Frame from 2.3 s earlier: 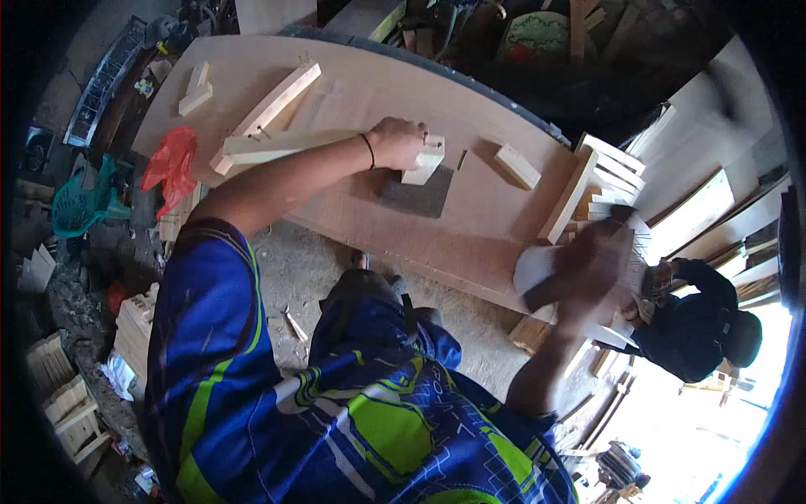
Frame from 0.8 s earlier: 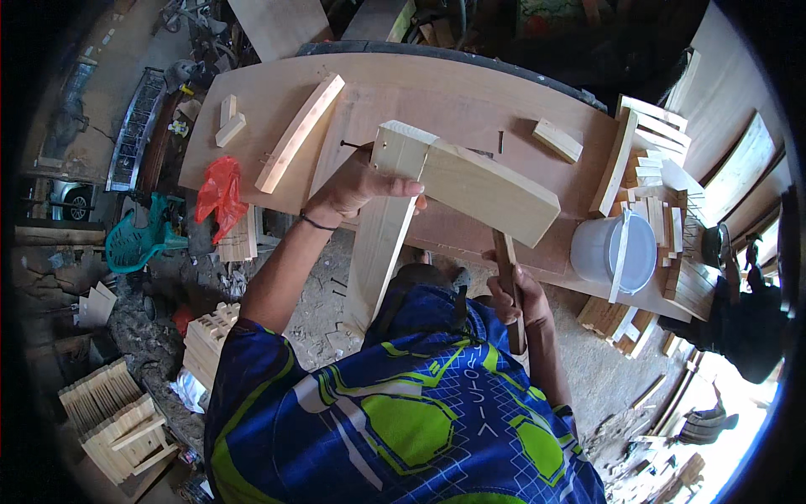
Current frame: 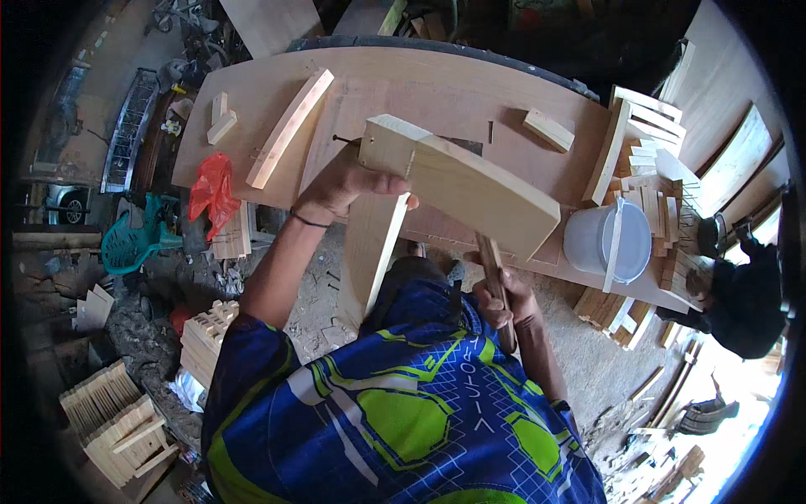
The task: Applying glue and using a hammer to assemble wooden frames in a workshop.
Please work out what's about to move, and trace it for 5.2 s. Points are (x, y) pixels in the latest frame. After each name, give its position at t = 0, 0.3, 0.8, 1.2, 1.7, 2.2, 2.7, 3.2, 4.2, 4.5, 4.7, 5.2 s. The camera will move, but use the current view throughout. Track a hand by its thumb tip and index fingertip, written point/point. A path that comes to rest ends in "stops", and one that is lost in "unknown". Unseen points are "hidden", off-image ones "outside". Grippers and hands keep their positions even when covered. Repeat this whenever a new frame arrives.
claw hammer with wooden handle: (491, 271) (520, 229) (488, 178) (480, 163) (434, 155) (553, 189) (534, 187) (524, 171) stops
long pale wooden rail with nailed-on leg: (375, 220) (373, 218) (345, 147) (352, 140) (347, 136) (355, 135) (374, 141) (400, 154) (404, 123) (399, 104) (401, 115) (406, 125)
short wooden block: (548, 130) (548, 130) (548, 130) (548, 130) (548, 130) (548, 130) (548, 130) (546, 128) (487, 175) (463, 147) stops
left hand: (405, 182)/(417, 148) (415, 173)/(413, 148) (430, 145)/(436, 123) (407, 150)/(415, 117) (412, 147)/(417, 122) (412, 146)/(417, 123) (356, 97)/(368, 100) (340, 141)/(351, 148) (408, 138)/(406, 116) (397, 121)/(391, 88) (401, 130)/(394, 103) (408, 142)/(398, 118)
right hand: (510, 262)/(475, 257) (522, 244)/(507, 235) (498, 205)/(509, 186) (506, 193)/(515, 179) (513, 180)/(517, 171) (552, 210)/(559, 201) (528, 210)/(538, 208) (534, 141)/(543, 128) (495, 167)/(496, 162) (463, 160)/(465, 147) (459, 152)/(464, 138) (453, 144)/(459, 137)

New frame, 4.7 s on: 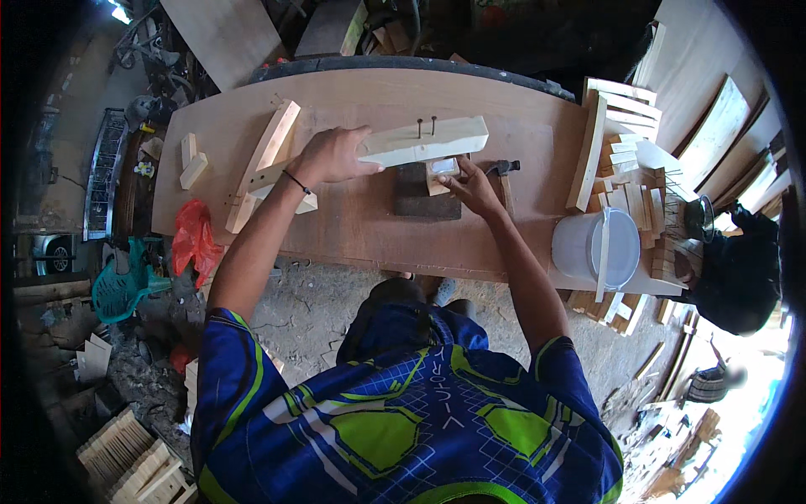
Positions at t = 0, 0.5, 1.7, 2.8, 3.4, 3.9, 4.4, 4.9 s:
claw hammer with wooden handle: (506, 197) (506, 197) (506, 197) (539, 201) (506, 242) (479, 274) (483, 258) (655, 213)
long pale wooden rail with nailed-on leg: (375, 150) (381, 159) (382, 159) (379, 165) (378, 166) (378, 163) (360, 198) (368, 172)
short wooden block: (441, 175) (439, 176) (437, 176) (437, 175) (437, 175) (435, 174) (437, 219) (433, 175)
left hand: (377, 167)/(367, 137) (386, 178)/(372, 152) (386, 179)/(375, 153) (387, 182)/(376, 156) (390, 179)/(380, 157) (388, 179)/(378, 153) (368, 213)/(360, 194) (382, 190)/(367, 164)
right hand: (439, 179)/(443, 162) (432, 171)/(437, 160) (432, 166)/(435, 157) (521, 225)/(529, 224) (764, 333)/(772, 307) (484, 292)/(496, 295) (486, 274)/(494, 264) (605, 249)/(633, 239)

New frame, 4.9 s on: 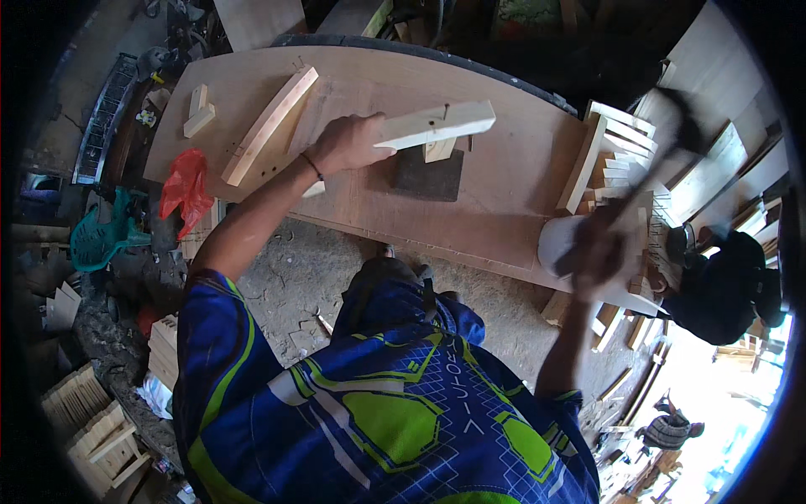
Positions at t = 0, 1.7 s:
right hand: (595, 233)/(622, 225) (550, 228)/(553, 232)

